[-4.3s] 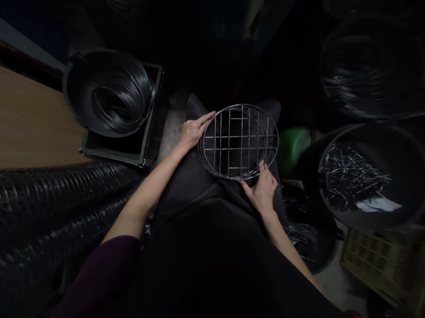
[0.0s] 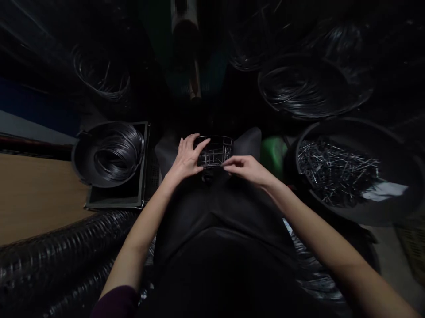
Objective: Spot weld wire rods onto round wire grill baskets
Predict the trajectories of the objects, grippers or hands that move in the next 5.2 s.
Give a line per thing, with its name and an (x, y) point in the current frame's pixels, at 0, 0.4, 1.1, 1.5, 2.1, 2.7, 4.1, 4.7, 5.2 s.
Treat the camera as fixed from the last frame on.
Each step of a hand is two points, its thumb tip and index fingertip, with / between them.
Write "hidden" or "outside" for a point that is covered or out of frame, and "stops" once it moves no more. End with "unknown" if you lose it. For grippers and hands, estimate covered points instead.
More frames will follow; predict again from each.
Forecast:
round wire grill basket: (212, 153) (203, 138) (201, 120) (199, 115) (196, 116) (195, 106) (197, 126) (196, 118) (195, 117)
short wire rod: (222, 164) (198, 144) (198, 126) (196, 118) (195, 114) (200, 101) hidden hidden hidden
short wire rod: hidden hidden hidden hidden hidden hidden (195, 129) (194, 115) (201, 113)
left hand: (209, 166)/(210, 140) (191, 154)/(190, 127) (191, 138)/(186, 110) (190, 130)/(184, 101) (189, 127)/(183, 97) (189, 110)/(174, 71) (192, 142)/(187, 119) (192, 128)/(187, 103) (191, 120)/(184, 94)
right hand: (225, 167)/(222, 165) (204, 150)/(198, 146) (207, 132)/(197, 129) (204, 123)/(195, 119) (202, 120)/(195, 115) (203, 98)/(208, 96) (202, 139)/(196, 130) (201, 121)/(195, 116) (204, 113)/(203, 111)

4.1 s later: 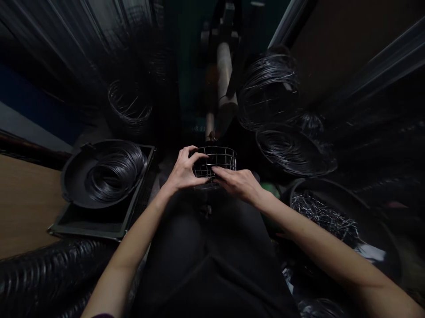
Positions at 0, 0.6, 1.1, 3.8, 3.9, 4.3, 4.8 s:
round wire grill basket: (214, 166) (214, 159) (212, 158) (207, 160) (204, 162) (217, 168) (218, 168)
short wire rod: (211, 168) (212, 157) (218, 156) hidden hidden hidden hidden
short wire rod: hidden hidden hidden hidden hidden (230, 185) (214, 174)
left hand: (206, 179)/(207, 158) (208, 166)/(208, 146) (208, 159)/(207, 139) (195, 170)/(191, 155) (195, 170)/(182, 145) (212, 182)/(209, 158) (209, 180)/(210, 159)
right hand: (217, 178)/(211, 169) (219, 163)/(213, 157) (221, 157)/(219, 154) unknown

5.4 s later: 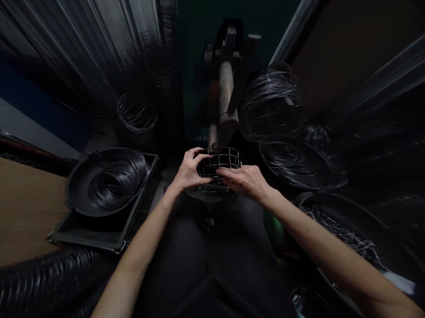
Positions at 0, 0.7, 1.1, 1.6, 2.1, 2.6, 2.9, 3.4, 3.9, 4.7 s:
round wire grill basket: (218, 170) (215, 166) (213, 156) (213, 158) (210, 167) (213, 173) (216, 173) (218, 171) (216, 170) (214, 158)
short wire rod: (216, 171) (221, 162) (220, 153) hidden hidden hidden hidden hidden hidden hidden
short wire rod: hidden hidden hidden (255, 213) (238, 196) (219, 175) (215, 175) (216, 172) (218, 165) (220, 154)
left hand: (210, 179)/(211, 158) (210, 168)/(206, 145) (210, 158)/(206, 133) (200, 172)/(185, 145) (199, 179)/(184, 158) (207, 184)/(205, 167) (209, 184)/(209, 166) (211, 177)/(210, 159) (210, 173)/(208, 155) (210, 157)/(205, 134)
right hand: (223, 175)/(216, 171) (225, 164)/(226, 163) (225, 153)/(225, 153) (260, 206)/(256, 214) (249, 230)/(248, 217) (218, 179)/(219, 179) (221, 186)/(216, 178) (224, 178)/(217, 173) unknown

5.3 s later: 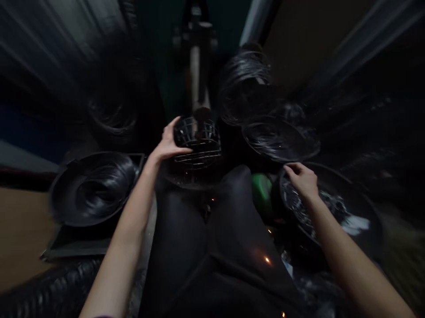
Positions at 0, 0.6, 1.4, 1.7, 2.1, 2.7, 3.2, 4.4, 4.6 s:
round wire grill basket: (198, 143) (189, 138) (193, 150) (202, 171) (204, 168) (200, 164) (200, 157) (193, 147) (192, 145)
short wire rod: hidden hidden (296, 179) (242, 196) (202, 171) (198, 166) (199, 158) (199, 141) hidden
left hand: (189, 152)/(176, 120) (182, 161)/(165, 130) (174, 171)/(157, 141) (195, 183)/(185, 154) (198, 181)/(195, 162) (195, 175)/(190, 157) (195, 166)/(190, 147) (190, 145)/(181, 126) (185, 154)/(168, 124)
right hand: (280, 165)/(277, 165) (282, 189)/(283, 188) (290, 179)/(289, 180) (242, 193)/(243, 191) (204, 178)/(201, 171) (210, 172)/(199, 166) (209, 162)/(199, 159) (207, 136)/(207, 136) (230, 143)/(222, 147)

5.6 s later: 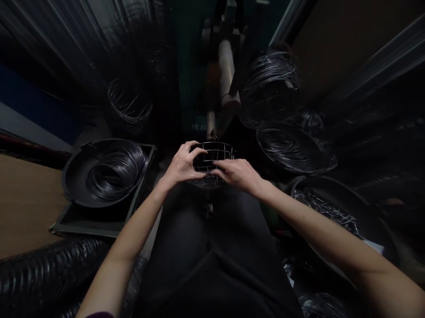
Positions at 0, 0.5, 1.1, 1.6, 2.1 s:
round wire grill basket: (214, 163) (215, 158) (214, 157) (213, 150) (212, 144)
short wire rod: (212, 163) (214, 156) (214, 153) (221, 145) (221, 136)
left hand: (204, 173)/(205, 154) (207, 165)/(208, 145) (207, 161)/(208, 141) (209, 151)/(206, 130) (210, 141)/(206, 118)
right hand: (214, 170)/(212, 166) (222, 163)/(215, 157) (222, 157)/(215, 153) (225, 147)/(223, 146) (225, 137)/(224, 135)

